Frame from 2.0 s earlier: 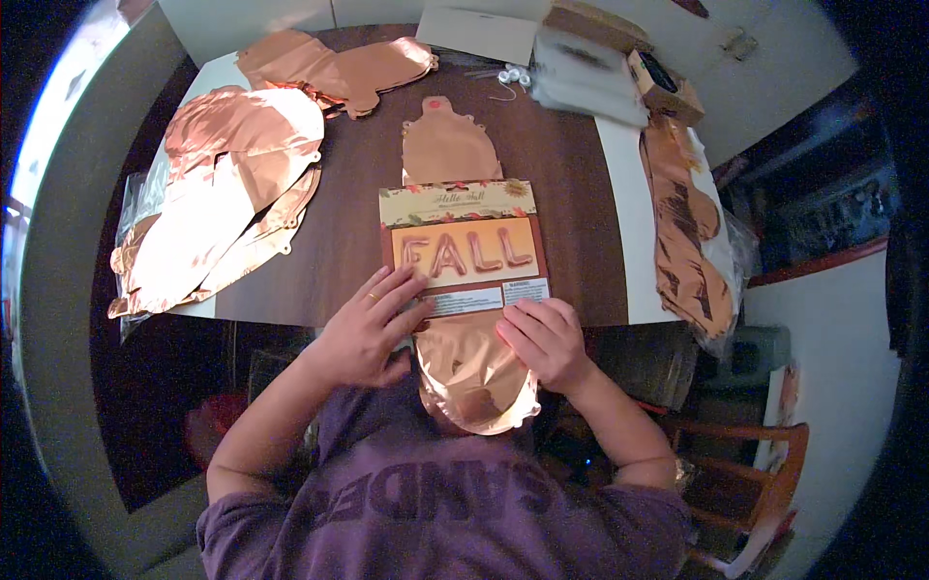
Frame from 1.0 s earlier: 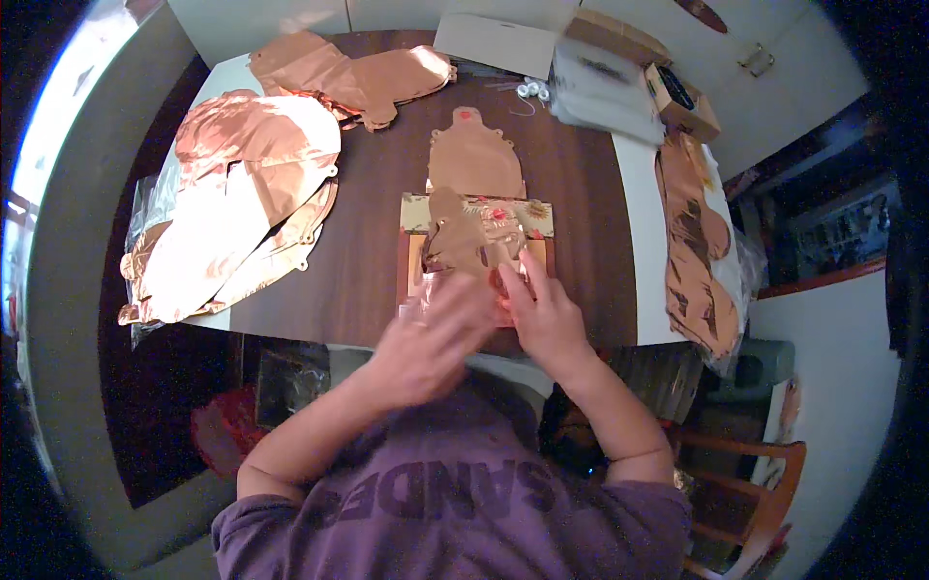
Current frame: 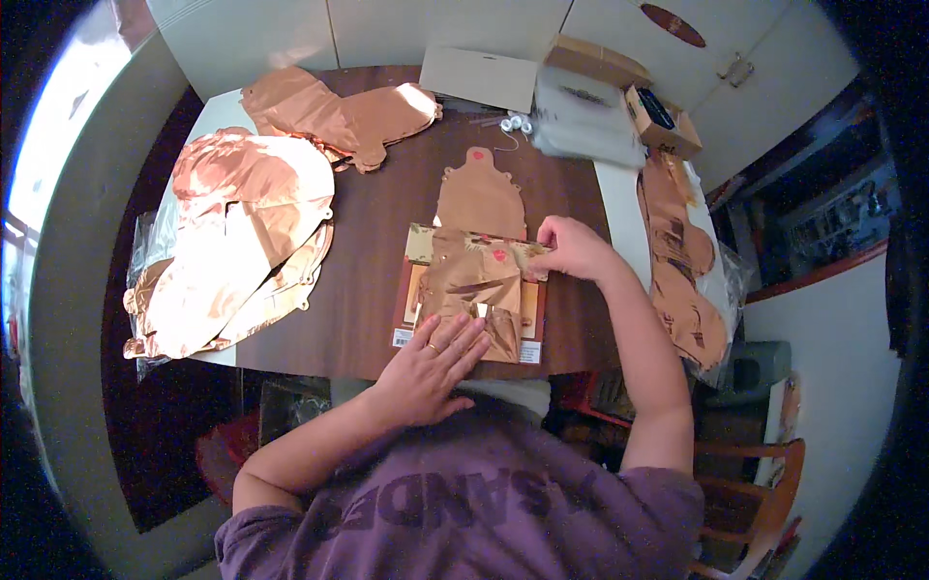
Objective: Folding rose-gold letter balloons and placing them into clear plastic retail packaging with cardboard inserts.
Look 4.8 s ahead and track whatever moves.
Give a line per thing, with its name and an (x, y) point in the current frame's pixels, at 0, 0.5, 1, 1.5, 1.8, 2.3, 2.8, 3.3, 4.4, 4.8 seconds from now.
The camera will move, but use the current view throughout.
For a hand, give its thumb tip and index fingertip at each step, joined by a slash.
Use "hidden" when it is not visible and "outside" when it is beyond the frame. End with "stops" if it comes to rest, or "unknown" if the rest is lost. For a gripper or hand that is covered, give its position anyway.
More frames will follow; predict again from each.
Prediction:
rose-gold foil letter balloons: (476, 268) (469, 311) (488, 224) (478, 238) (484, 307) (495, 342) (540, 305) (513, 309) (505, 301) (512, 313)
cardboard insert printed FALL: (472, 294) (516, 213) (485, 320) (489, 319) (522, 360) (455, 401) (565, 322) (519, 342) (508, 330) (504, 336)
left hand: (470, 403)/(487, 335) (465, 415)/(474, 362) (461, 344)/(465, 291) (459, 345)/(466, 291) (448, 345)/(443, 292) (467, 387)/(475, 310) (427, 312)/(424, 247) (495, 362)/(495, 297) (486, 370)/(504, 322) (478, 363)/(499, 318)
right hand: (531, 266)/(540, 242) (606, 205)/(597, 194) (530, 265)/(541, 245) (515, 261)/(513, 258) (531, 321)/(523, 308) (511, 417)/(512, 337) (555, 371)/(559, 349) (528, 368)/(521, 358) (500, 356)/(534, 304) (571, 332)/(575, 319)

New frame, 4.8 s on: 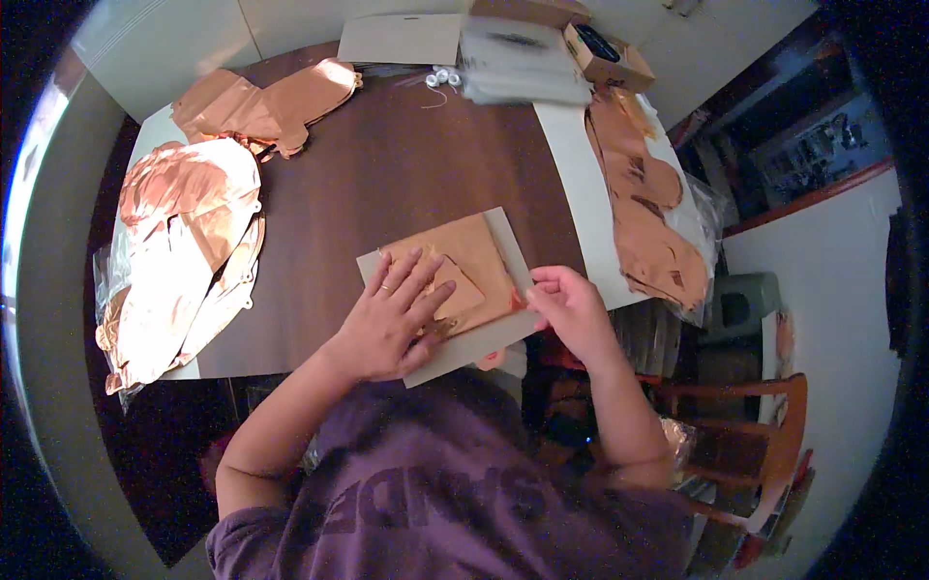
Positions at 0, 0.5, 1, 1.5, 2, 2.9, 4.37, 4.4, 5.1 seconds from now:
rose-gold foil letter balloons: (462, 275) (459, 279) (446, 283) (447, 280) (445, 281) (440, 273) (433, 270) (432, 270) (428, 255)
cardboard insert printed FALL: (457, 302) (452, 304) (446, 306) (448, 302) (449, 301) (445, 294) (438, 288) stops
left hand: (433, 334)/(448, 283) (437, 330)/(447, 276) (378, 300)/(366, 269) (402, 301)/(364, 241) (401, 307)/(367, 241) (397, 299)/(360, 240) (388, 297)/(355, 231) (388, 297)/(355, 231) (470, 353)/(488, 291)
right hand: (530, 287)/(534, 272) (505, 298)/(509, 308) (503, 287)/(503, 300) (502, 287)/(506, 303) (503, 282)/(517, 285) (494, 262)/(501, 270) (489, 248)/(497, 244) (489, 248)/(496, 244) (487, 251)/(490, 241)

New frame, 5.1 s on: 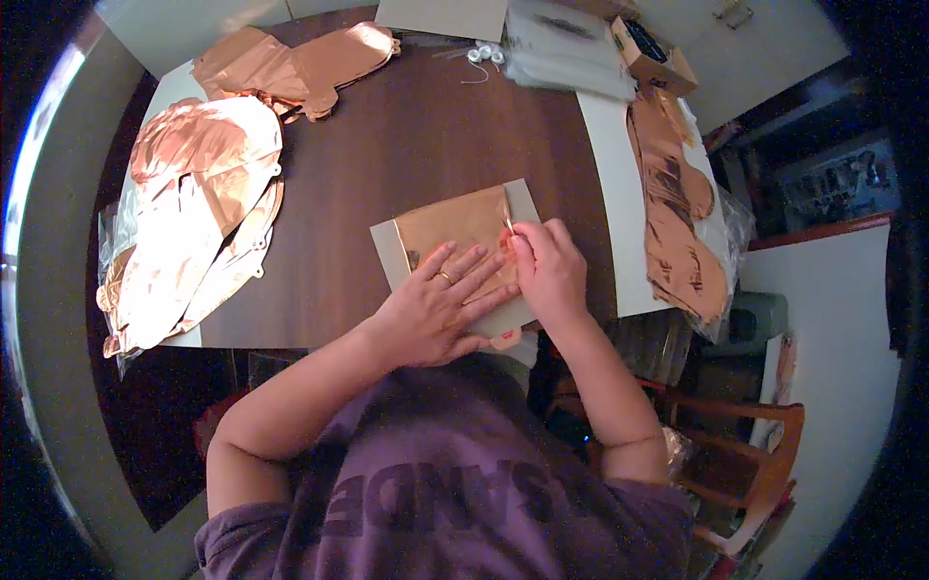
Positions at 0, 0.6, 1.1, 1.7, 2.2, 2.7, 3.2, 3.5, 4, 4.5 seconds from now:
rose-gold foil letter balloons: (454, 236) (455, 235) (471, 290) (488, 254) (481, 263) (457, 261) (451, 261) (446, 253) (472, 245) (455, 256)
left hand: (487, 343)/(513, 281) (487, 343)/(514, 285) (501, 261)/(513, 211) (496, 284)/(485, 209) (495, 283)/(488, 208) (434, 304)/(424, 226) (436, 320)/(426, 249) (459, 380)/(471, 304) (496, 275)/(466, 210) (461, 300)/(417, 228)
right hand: (515, 239)/(520, 229) (521, 247)/(510, 220) (519, 246)/(512, 220) (521, 240)/(512, 214) (492, 226)/(497, 184) (491, 233)/(492, 186) stops

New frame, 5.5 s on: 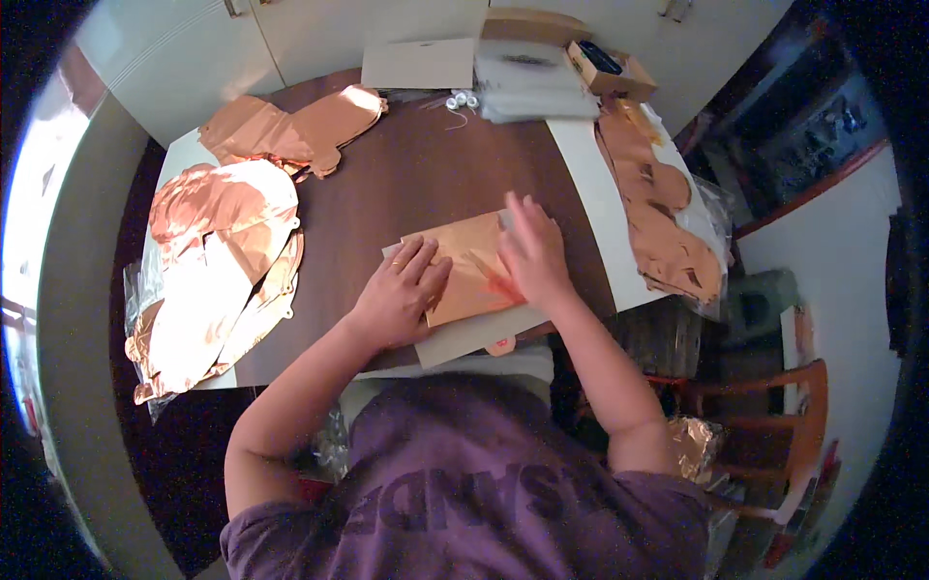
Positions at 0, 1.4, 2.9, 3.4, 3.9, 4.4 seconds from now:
rose-gold foil letter balloons: (464, 268) (453, 291) (456, 273) (454, 277) (458, 295) (457, 292)
cardboard insert printed FALL: (469, 289) (460, 288) (443, 299) (443, 299) (443, 299) (441, 288)
small white ribbon roll: (451, 103) (451, 103) (483, 286) hidden hidden hidden
left hand: (435, 309)/(444, 260) (416, 312)/(431, 274) (417, 306)/(436, 266) (424, 301)/(434, 264) (440, 350)/(445, 283) (446, 364)/(440, 275)
right hand: (508, 237)/(515, 199) (526, 311)/(535, 315) (486, 310)/(495, 288) (485, 336)/(484, 314) (523, 264)/(518, 232) (526, 260)/(524, 244)

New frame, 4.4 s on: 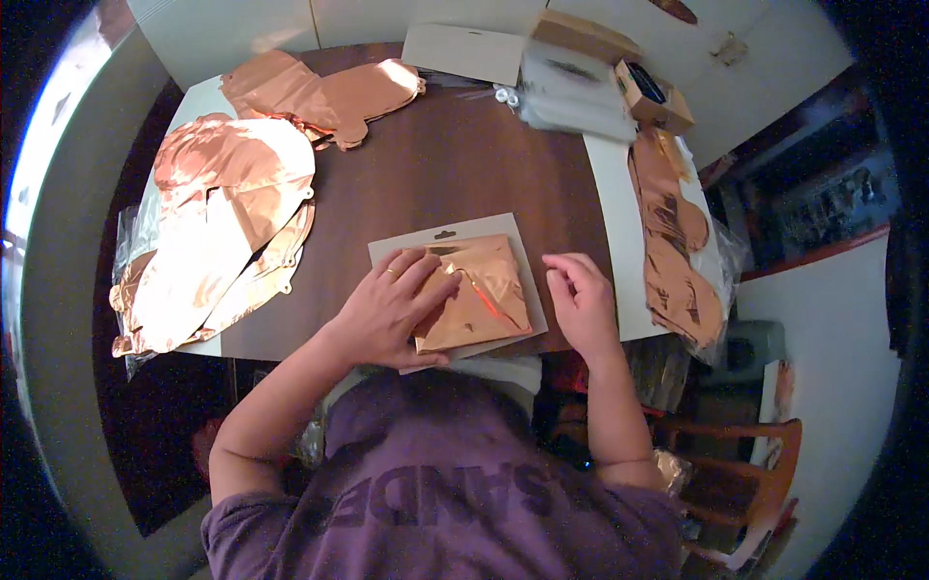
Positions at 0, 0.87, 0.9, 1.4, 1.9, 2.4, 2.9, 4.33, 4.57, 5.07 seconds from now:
rose-gold foil letter balloons: (470, 294) (464, 285) (463, 285) (455, 296) (468, 300) (505, 341) (552, 327) (508, 368) (514, 366) (506, 377)
cardboard insert printed FALL: (459, 290) (451, 285) (450, 285) (448, 292) (449, 298) (504, 331) (553, 316) (499, 370) (511, 366) (502, 372)
clear plastic retail bag: hidden hidden hidden hidden hidden hidden (570, 94) (479, 255) stops
left hand: (446, 366)/(456, 273) (478, 338)/(451, 257) (478, 338)/(451, 257) (453, 339)/(432, 249) (462, 347)/(448, 261) (489, 363)/(497, 276) (556, 98)/(549, 89) (449, 310)/(441, 300) (453, 325)/(443, 314) (446, 325)/(435, 314)
right hand: (547, 275)/(546, 258) (479, 286)/(487, 236) (479, 286)/(486, 235) (475, 288)/(481, 233) (539, 331)/(541, 327) (517, 377)/(521, 359) (581, 350)/(569, 342) (552, 371)/(537, 356) (554, 377)/(550, 354) (542, 393)/(545, 375)

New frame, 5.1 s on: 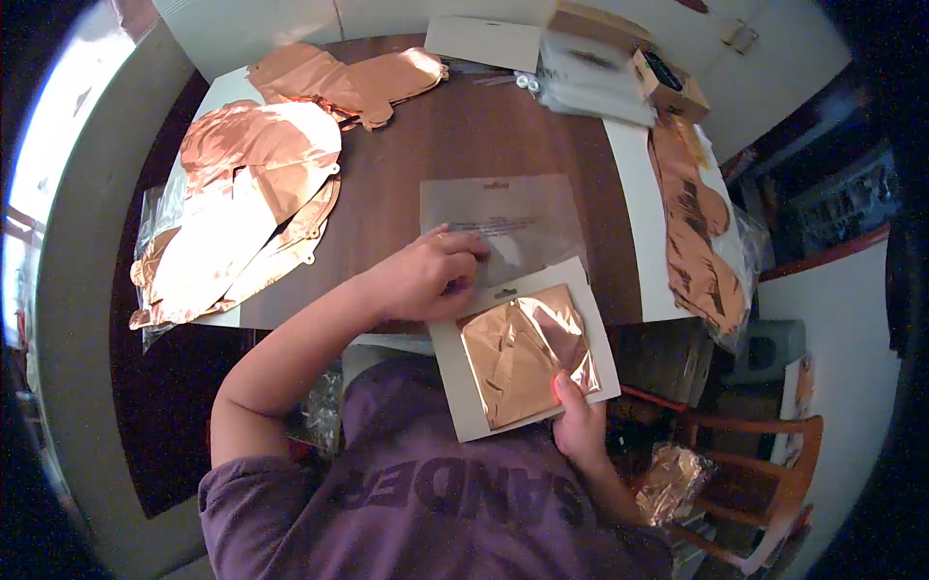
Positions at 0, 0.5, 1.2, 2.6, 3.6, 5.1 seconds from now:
rose-gold foil letter balloons: (527, 357) (518, 336) (468, 364) (443, 308) (455, 296) (490, 268)
cardboard insert printed FALL: (523, 348) (512, 331) (461, 360) (434, 300) (453, 289) (480, 270)
clear plastic retail bag: (502, 236) (507, 249) (461, 311) (429, 289) (453, 282) (480, 270)
left hand: (467, 300)/(456, 288) (476, 313)/(477, 301) (411, 330)/(413, 310) (411, 365)/(413, 338) (436, 355)/(445, 342) (450, 343)/(454, 300)
right hand: (563, 372)/(566, 355) (544, 363)/(538, 349) (539, 423)/(512, 385) (475, 362)/(468, 337) (463, 368)/(462, 343) (486, 365)/(487, 338)

